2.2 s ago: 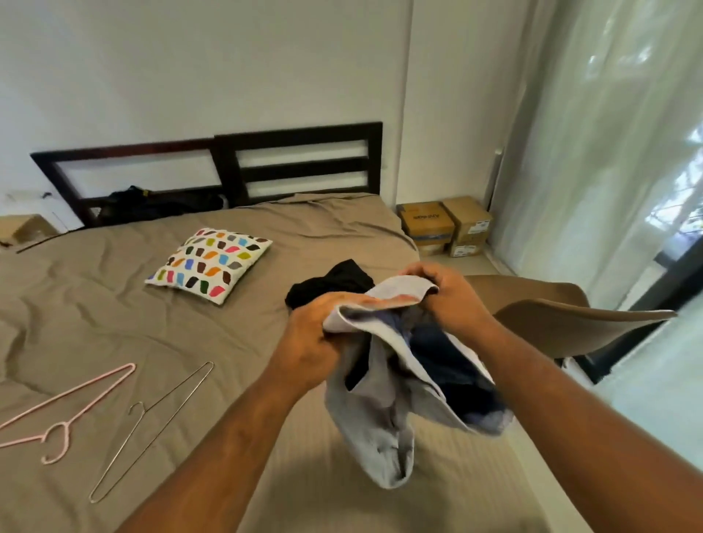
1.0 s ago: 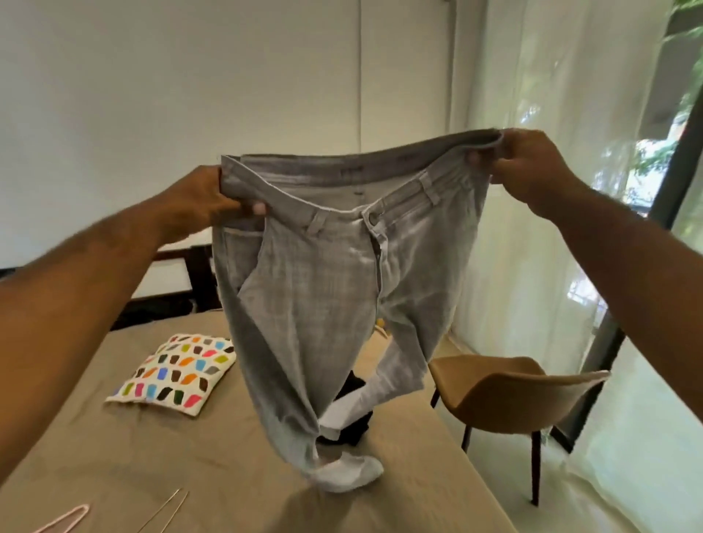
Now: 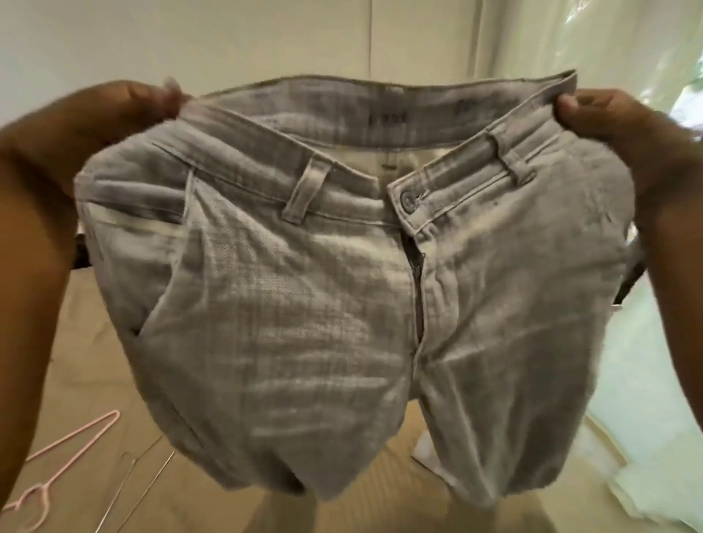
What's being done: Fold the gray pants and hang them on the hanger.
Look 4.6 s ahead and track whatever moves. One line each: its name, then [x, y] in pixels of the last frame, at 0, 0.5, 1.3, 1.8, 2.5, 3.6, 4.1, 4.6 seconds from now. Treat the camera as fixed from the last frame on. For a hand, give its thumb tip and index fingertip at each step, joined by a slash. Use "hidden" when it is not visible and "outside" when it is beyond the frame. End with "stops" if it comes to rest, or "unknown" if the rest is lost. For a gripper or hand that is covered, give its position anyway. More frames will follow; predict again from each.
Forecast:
gray pants: [373, 319] [380, 310] [399, 338] [402, 335] [360, 235] hidden [275, 317] [319, 510]
right hand: [548, 109]/[521, 129] [459, 226]/[465, 233] [395, 233]/[400, 221] [422, 228]/[426, 195] [438, 324]/[459, 299] unknown

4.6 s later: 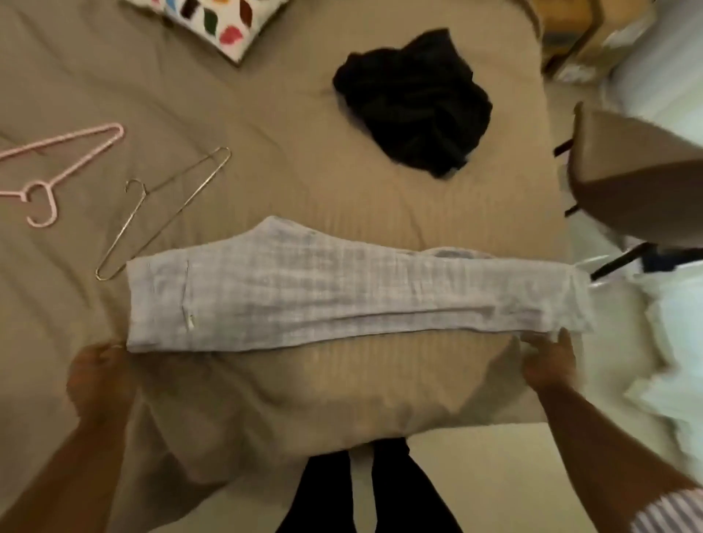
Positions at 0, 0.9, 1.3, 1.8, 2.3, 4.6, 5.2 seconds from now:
gray pants: [335, 291] [335, 291] [357, 302] [381, 300] [389, 298] [346, 290] [346, 290]
left hand: [115, 354]/[117, 344] [336, 267]/[324, 238] [400, 254]/[395, 252] [430, 244]/[415, 247] [448, 241]/[436, 248] [410, 310]/[405, 283] [161, 275]/[161, 255]
right hand: [525, 349]/[523, 339] [522, 262]/[526, 241] [562, 286]/[566, 280] [585, 288]/[576, 299] [600, 266]/[610, 267] [554, 299]/[601, 292] [321, 319]/[366, 263]

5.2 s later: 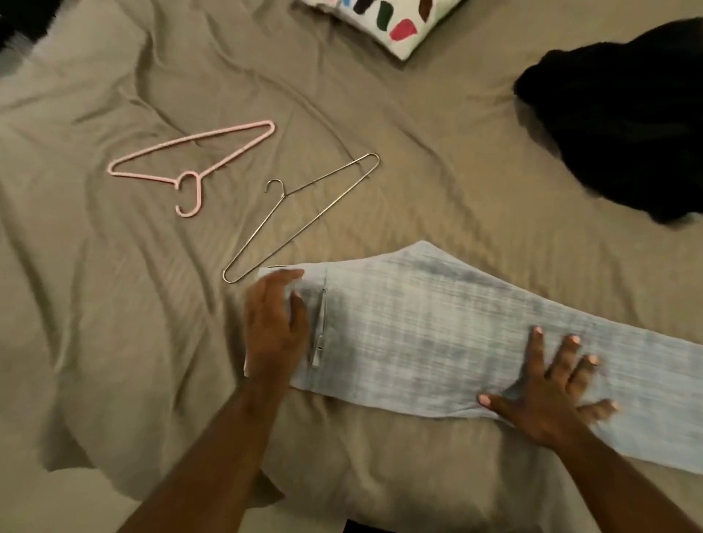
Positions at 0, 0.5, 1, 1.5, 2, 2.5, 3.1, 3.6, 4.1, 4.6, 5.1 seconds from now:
gray pants: [483, 346] [483, 346] [483, 346] [483, 346] [483, 346] [528, 369] [579, 380] [462, 341] [410, 330] [415, 337] [415, 337]
metal wire hanger: [299, 211] [306, 209] [315, 212] [469, 152] [531, 277] [559, 287] [494, 228] [207, 202] [235, 231] [275, 262] [275, 262]
left hand: [292, 297]/[298, 274] [276, 227]/[268, 221] [286, 226]/[276, 226] [452, 161]/[469, 175] [528, 298]/[531, 287] [555, 314]/[561, 301] [504, 261]/[519, 231] [214, 277]/[219, 249] [208, 279]/[212, 254] [383, 345]/[385, 305] [309, 334]/[284, 297]
right hand: [466, 393]/[542, 329] [460, 390]/[540, 330] [465, 394]/[542, 330] [474, 398]/[549, 333] [691, 474]/[689, 455] outside outside [375, 355]/[378, 324] [344, 387]/[347, 335] [404, 355]/[407, 315] [499, 358]/[515, 317]

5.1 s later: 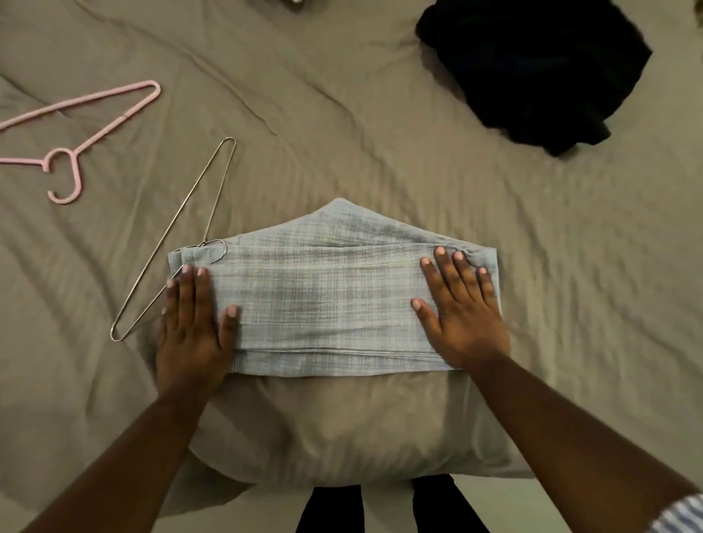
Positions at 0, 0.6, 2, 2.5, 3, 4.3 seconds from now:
gray pants: [335, 299] [335, 299] [335, 299] [337, 289] [340, 294] [359, 281]
metal wire hanger: [181, 240] [181, 240] [96, 226] [112, 230] [131, 228] [336, 277]
left hand: [229, 311]/[194, 276] [228, 308]/[194, 276] [75, 279]/[94, 265] [99, 290]/[118, 274] [135, 286]/[154, 269] [320, 287]/[342, 298]
right hand: [422, 303]/[434, 261] [421, 299]/[430, 257] [266, 352]/[261, 292] [290, 316]/[279, 293] [382, 255]/[374, 237] [363, 337]/[331, 313]

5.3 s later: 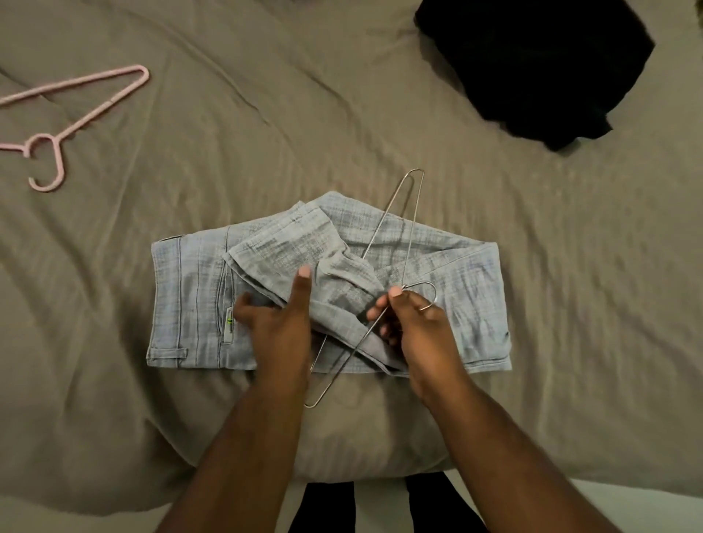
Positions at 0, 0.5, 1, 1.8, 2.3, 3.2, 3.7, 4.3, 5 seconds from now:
gray pants: [335, 291] [315, 279] [289, 293] hidden hidden hidden hidden hidden hidden
metal wire hanger: [379, 286] [425, 287] [483, 293] hidden hidden hidden hidden hidden hidden
left hand: [308, 268]/[259, 289] [195, 258]/[191, 243] [157, 325]/[159, 324] unknown
right hand: [393, 286]/[375, 304] [455, 285]/[443, 295] [507, 284]/[495, 289] unknown

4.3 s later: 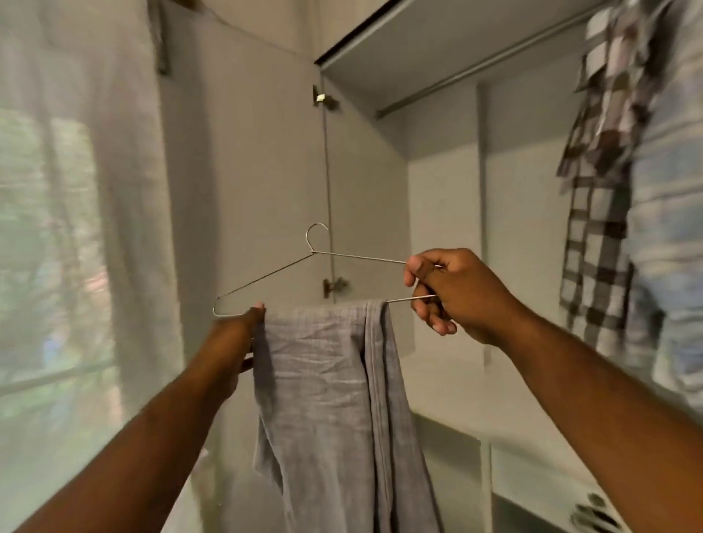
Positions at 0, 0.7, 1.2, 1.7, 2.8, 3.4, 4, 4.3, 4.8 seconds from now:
gray pants: [341, 423] [463, 239] [548, 182] [581, 161] [581, 180] [540, 206] hidden hidden hidden
metal wire hanger: [319, 279] [446, 146] [521, 101] [546, 75] [540, 82] [531, 87] hidden hidden hidden
left hand: [260, 301]/[266, 316] [416, 178]/[417, 183] [486, 152]/[485, 147] [503, 148]/[504, 142] [496, 165]/[499, 158] [458, 181]/[455, 162] [336, 275]/[327, 249] [208, 390]/[184, 353] unknown
right hand: [413, 257]/[410, 284] [515, 99]/[508, 121] [561, 42]/[558, 58] [570, 27]/[578, 40] [571, 38]/[577, 42] [469, 125]/[469, 109] [353, 256]/[351, 233] [252, 362]/[240, 335] unknown

